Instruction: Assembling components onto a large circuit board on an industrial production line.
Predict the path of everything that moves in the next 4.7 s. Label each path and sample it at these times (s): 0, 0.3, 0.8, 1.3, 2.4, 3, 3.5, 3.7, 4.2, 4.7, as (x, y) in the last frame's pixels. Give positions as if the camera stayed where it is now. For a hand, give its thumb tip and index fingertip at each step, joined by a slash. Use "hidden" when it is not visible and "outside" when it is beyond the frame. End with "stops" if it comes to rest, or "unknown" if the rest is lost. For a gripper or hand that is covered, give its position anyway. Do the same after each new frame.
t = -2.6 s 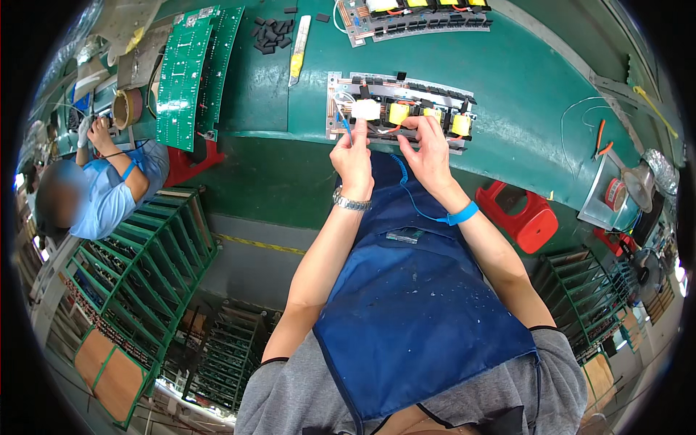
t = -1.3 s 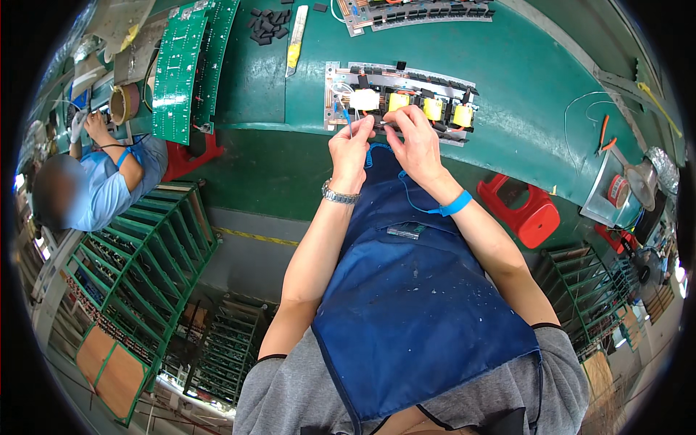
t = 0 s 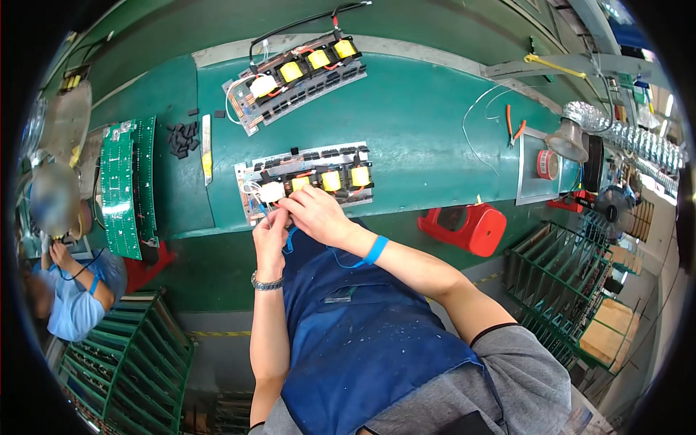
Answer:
alligator clip with blue sleeve: (266, 215) (265, 200) (264, 201) (266, 208) (340, 192) (351, 182) (356, 183) (364, 179) (322, 177) (311, 193)
left hand: (283, 208)/(288, 210) (282, 198)/(289, 201) (286, 199)/(290, 201) (281, 205)/(292, 209) (344, 205)/(342, 194) (348, 196)/(346, 186) (351, 194)/(350, 185) (362, 190)/(360, 182) (330, 187)/(326, 184) (315, 205)/(318, 200)
right hand: (294, 215)/(286, 203) (297, 206)/(297, 201) (306, 205)/(302, 196) (352, 194)/(356, 180) (359, 194)/(360, 186) (363, 189)/(365, 184) (364, 189)/(366, 183) (370, 192)/(370, 182) (354, 197)/(358, 187) (360, 196)/(364, 181)

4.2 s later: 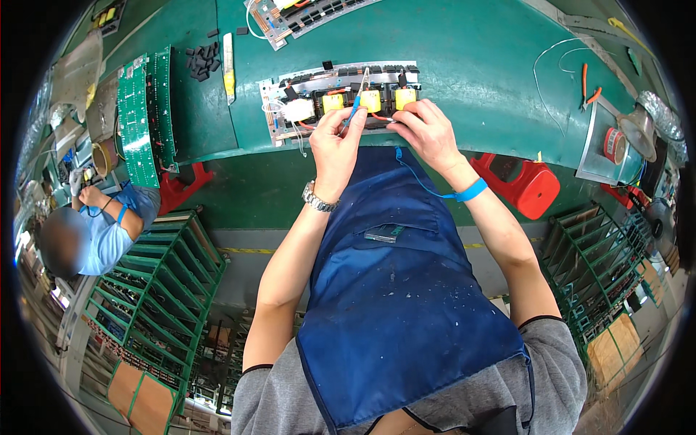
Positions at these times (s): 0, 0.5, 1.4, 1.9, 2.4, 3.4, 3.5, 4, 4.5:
circuit board with yellow transformers: (338, 102) (338, 102) (338, 102) (338, 102) (338, 100) (137, 236) (106, 245) (53, 293) (93, 318)
alligator clip with blue sleeve: (357, 101) (341, 119) (268, 173) (274, 170) (270, 189) (211, 256) (207, 266) (197, 277) (175, 288)
left hand: (364, 114)/(361, 110) (344, 133)/(350, 127) (271, 184)/(286, 174) (276, 182)/(290, 173) (272, 199)/(286, 189) (216, 264)/(222, 255) (213, 273)/(217, 265) (200, 282)/(202, 274) (177, 293)/(179, 287)
right hand: (393, 128)/(398, 117) (401, 128)/(406, 112) (368, 109)/(372, 77) (404, 85)/(413, 70) (367, 116)/(350, 78) (163, 242)/(129, 210) (114, 246)/(89, 215) (49, 290)/(41, 277) (92, 317)/(89, 304)

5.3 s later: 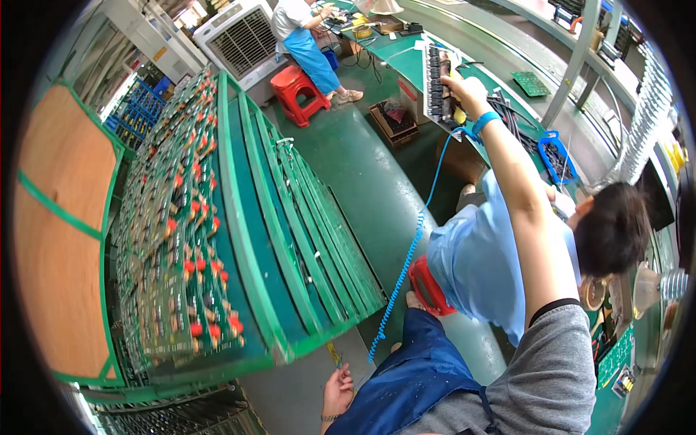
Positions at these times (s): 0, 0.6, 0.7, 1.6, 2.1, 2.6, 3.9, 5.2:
circuit board with yellow transformers: (444, 85) (477, 100) (475, 104) (483, 111) stops
left hand: (335, 367)/(346, 365) (326, 349)/(337, 348) (324, 345)/(335, 344) (325, 339)/(335, 337) (332, 340)/(342, 338) (328, 339)/(338, 336) (331, 341)/(339, 338) (335, 341)/(343, 340)
right hand: (444, 84)/(451, 83) (474, 97)/(489, 103) (471, 101)/(486, 105) (488, 114)/(495, 111) (486, 118)/(496, 112) (441, 96)/(449, 95) (399, 264)/(402, 264) (409, 290)/(411, 288)

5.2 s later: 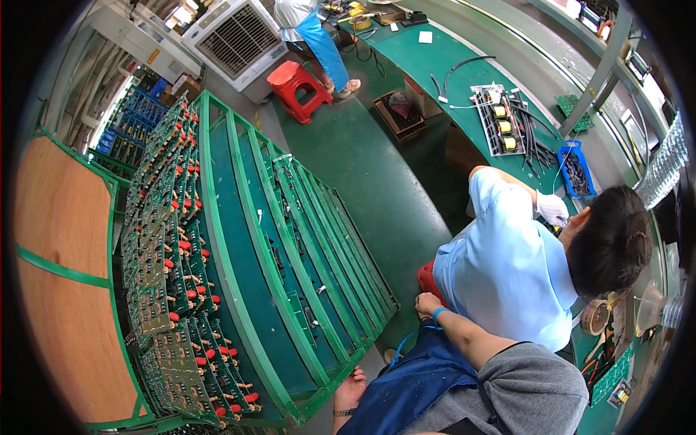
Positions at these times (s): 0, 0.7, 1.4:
left hand: (344, 366)/(352, 365) (341, 365)/(351, 365) (364, 379)/(376, 378)
right hand: (417, 306)/(419, 303) (417, 311)/(418, 309) (411, 334)/(416, 332)

